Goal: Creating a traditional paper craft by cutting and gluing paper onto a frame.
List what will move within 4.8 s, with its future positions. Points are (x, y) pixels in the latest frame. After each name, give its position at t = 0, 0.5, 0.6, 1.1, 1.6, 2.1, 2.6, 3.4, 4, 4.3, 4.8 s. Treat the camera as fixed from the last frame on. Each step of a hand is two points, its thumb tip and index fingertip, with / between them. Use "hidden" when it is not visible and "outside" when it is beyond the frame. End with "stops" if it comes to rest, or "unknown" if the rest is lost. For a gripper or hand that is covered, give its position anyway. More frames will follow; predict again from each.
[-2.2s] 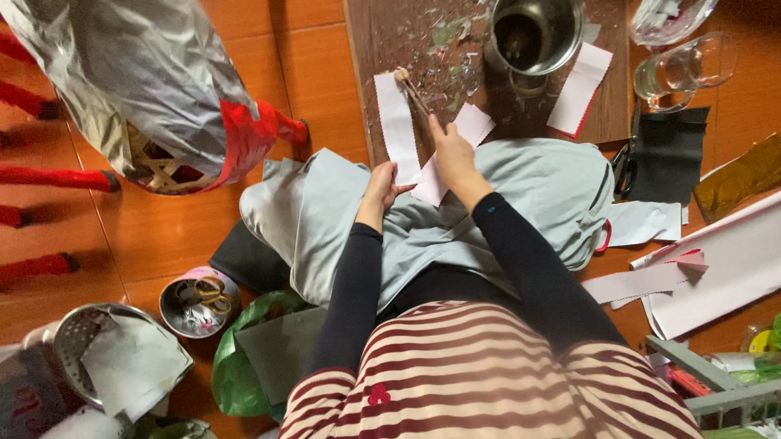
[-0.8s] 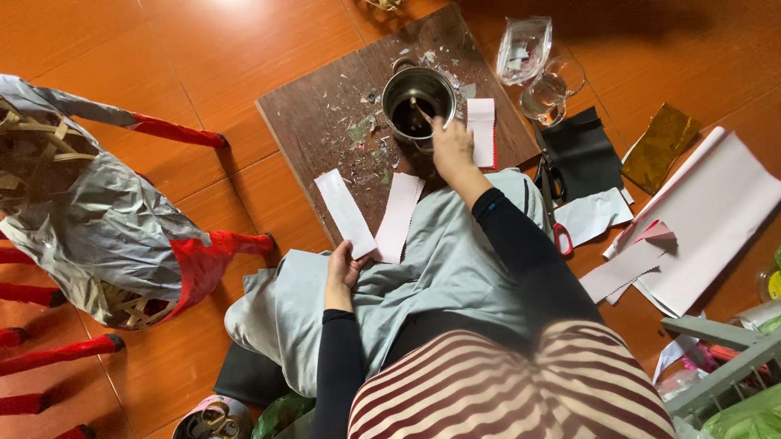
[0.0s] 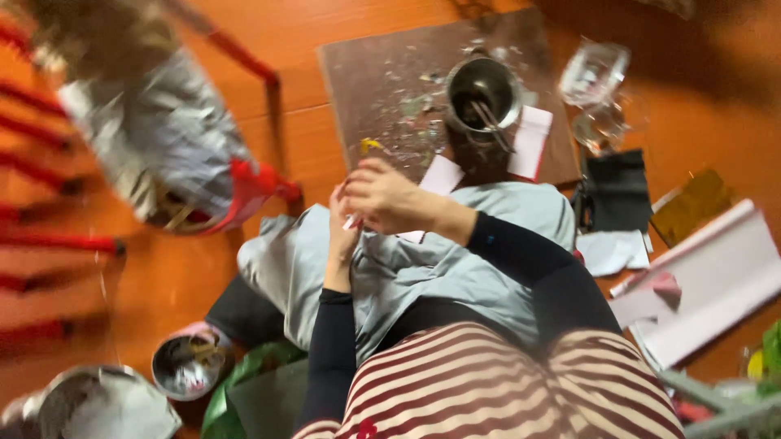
wooden glue stick applicator: (491, 126) (491, 126) (491, 126) (491, 126) (491, 126) (491, 126) (491, 126) (491, 126) (491, 126) (473, 114) (478, 110)
red paper strip with white back: (353, 219) (272, 253) (244, 268) (217, 228) (224, 208) (230, 205) (245, 202) (228, 200) (186, 214) stops
left hand: (364, 209)/(354, 186) (234, 292)/(234, 286) (201, 307)/(204, 299) (131, 261)/(154, 253) (125, 212)/(154, 210) (137, 202)/(154, 198) (159, 196)/(175, 176) (154, 224)/(159, 188) (368, 218)/(360, 205) (406, 217)/(381, 210) (388, 216)/(387, 214)
right hand: (363, 215)/(349, 211) (314, 206)/(316, 203) (299, 223)/(302, 219) (286, 188)/(284, 190) (277, 170)/(270, 169) (269, 163)/(266, 167) (278, 153)/(268, 125) (257, 134)/(251, 99) (385, 194)/(382, 198) (467, 141)/(474, 121) (491, 125)/(489, 123)

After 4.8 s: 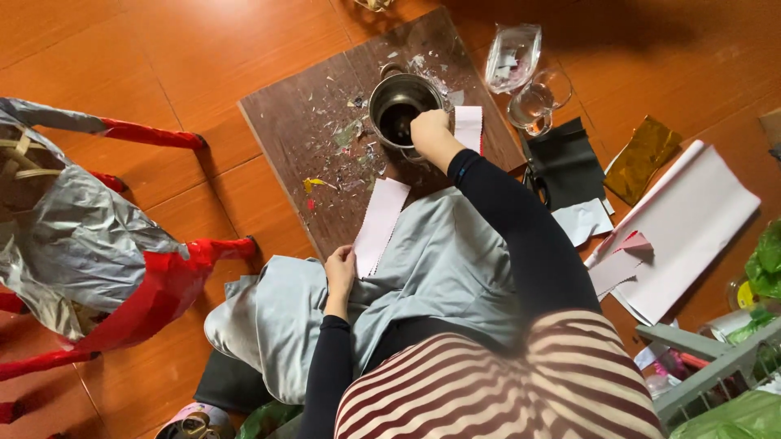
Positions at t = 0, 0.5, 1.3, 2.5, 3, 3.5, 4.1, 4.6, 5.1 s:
wooden glue stick applicator: (412, 126) (409, 133) (405, 171) (345, 274) (323, 205) (318, 196) (363, 273) (362, 265) (400, 148)
red paper strip with white back: (379, 226) (340, 215) (320, 221) (318, 209) (320, 217) (318, 216) (325, 212) stops
left hand: (353, 250)/(353, 248) (332, 244)/(331, 239) (327, 250)/(325, 241) (326, 245)/(328, 247) (325, 251)/(334, 243) (326, 250)/(335, 241) (334, 245)/(343, 241) (330, 245)/(337, 244) (335, 246)/(341, 247)
right hand: (429, 138)/(427, 135) (422, 134)/(426, 137) (434, 198)/(426, 186) (390, 296)/(371, 279) (354, 227)/(340, 211) (345, 224)/(332, 204) (395, 294)/(379, 279) (388, 288)/(379, 271) (419, 182)/(417, 168)

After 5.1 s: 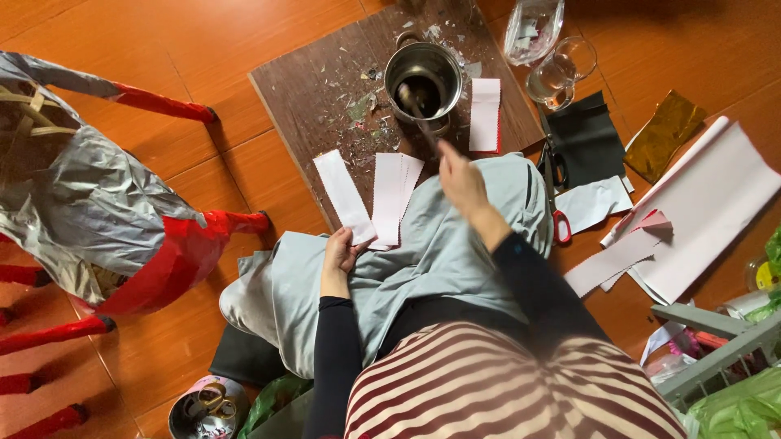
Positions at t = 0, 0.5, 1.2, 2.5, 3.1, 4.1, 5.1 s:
wooden glue stick applicator: (422, 122) (431, 109) stops
red paper strip with white back: (344, 196) (343, 201) (341, 202) (136, 293) (142, 258) (170, 250) (144, 246)
left hand: (352, 226)/(357, 227) (345, 226)/(358, 222) (344, 232)/(351, 227) (45, 365)/(79, 350) (48, 309)/(95, 321) (90, 277)/(112, 283) (111, 303)/(101, 278)
right hand: (443, 158)/(440, 143) (392, 173)/(381, 162) (366, 239)/(365, 234) (199, 225)/(199, 229) (196, 204)/(222, 224) (205, 204)/(224, 206) (189, 220)/(178, 176)

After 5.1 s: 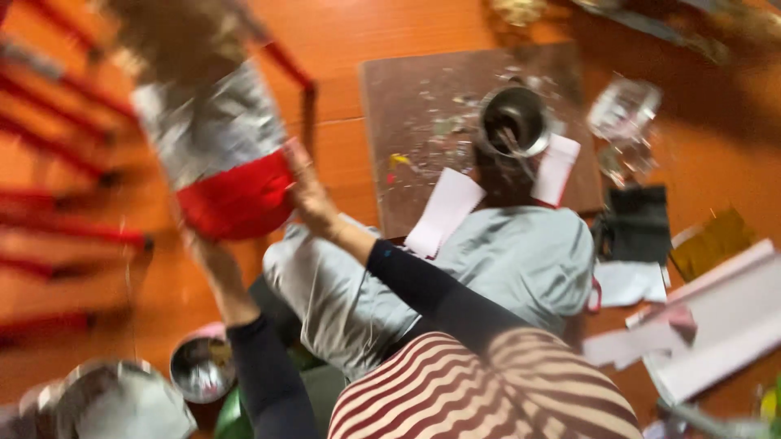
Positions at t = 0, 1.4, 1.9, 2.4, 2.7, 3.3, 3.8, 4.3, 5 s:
wooden glue stick applicator: (514, 144) (503, 156) (493, 148) (504, 173) (501, 182) (422, 203) (409, 212) (418, 247) (401, 175)
red paper strip with white back: hidden (434, 219) (420, 216) (401, 207) (402, 208) (393, 203) (393, 202) stops
left hand: (185, 232)/(183, 207) (428, 250)/(405, 228) (406, 236)/(403, 230) (397, 230)/(397, 226) (397, 231)/(396, 227) (392, 227)/(390, 223) (397, 231)/(397, 229) (384, 225)/(386, 226) (385, 226)/(394, 224)
right hand: (285, 184)/(289, 143) (494, 186)/(503, 160) (503, 161)/(502, 165) (518, 201)/(520, 193) (511, 213)/(501, 214) (443, 230)/(437, 213) (433, 248)/(425, 223) (443, 282)/(433, 264) (418, 208)/(414, 188)

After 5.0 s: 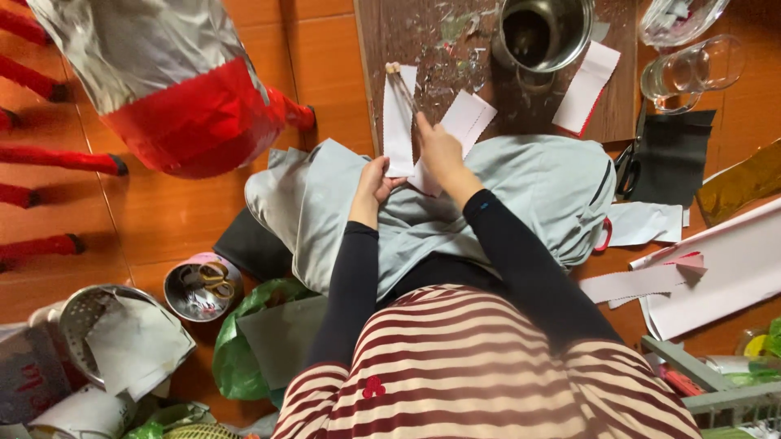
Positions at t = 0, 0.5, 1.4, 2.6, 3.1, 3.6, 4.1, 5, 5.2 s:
wooden glue stick applicator: (406, 95) (408, 98) (552, 77) stops
red paper strip with white back: (399, 121) (403, 122) (402, 130) (387, 139) (305, 174) (188, 95) (209, 71) (199, 78) (209, 73)
left hand: (388, 156)/(398, 153) (392, 156)/(401, 155) (389, 156)/(396, 154) (362, 158)/(363, 151) (235, 217)/(241, 210) (30, 128)/(93, 151) (117, 76)/(141, 110) (120, 120)/(123, 79) (140, 122)/(152, 95)
right hand: (424, 137)/(420, 112) (430, 145)/(422, 117) (481, 112)/(475, 105) (412, 124)/(405, 113) (375, 126)/(365, 121) (294, 41)/(293, 67) (273, 43)/(288, 75) (272, 65)/(261, 19) (276, 72)/(270, 24)

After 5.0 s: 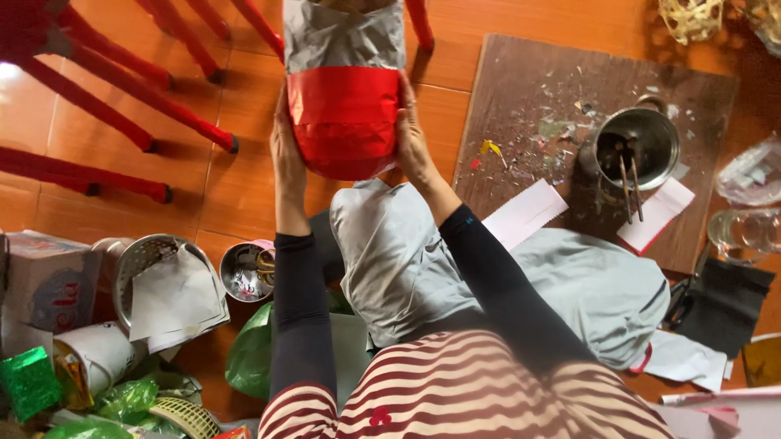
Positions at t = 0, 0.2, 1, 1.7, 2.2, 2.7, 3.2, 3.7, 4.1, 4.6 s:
wooden glue stick applicator: (630, 185) (630, 185) (630, 185) (641, 146) (637, 166) (631, 184) (581, 174) (505, 165) (487, 215) (499, 224)
red paper strip with white back: (344, 98) (347, 95) (342, 79) stops
red paper strip with white back: hidden hidden (511, 223) (518, 201) (508, 198) (484, 174) (485, 171) (484, 170) (480, 166) (479, 160)
left hand: (276, 111)/(287, 82) (279, 115)/(293, 97) (320, 176)/(326, 181) (493, 216)/(476, 199) (481, 215)/(478, 204) (467, 197)/(467, 192) (469, 199)/(470, 192) (470, 204)/(477, 198) (464, 205)/(468, 204) (459, 190)/(467, 191)
right hand: (406, 105)/(409, 69) (404, 111)/(413, 74) (540, 151)/(541, 147) (640, 167)/(636, 167) (653, 179)/(650, 174) (617, 222)/(606, 215) (580, 214)/(570, 218) (521, 201)/(515, 177) (506, 258)/(499, 232) (516, 273)/(509, 250)

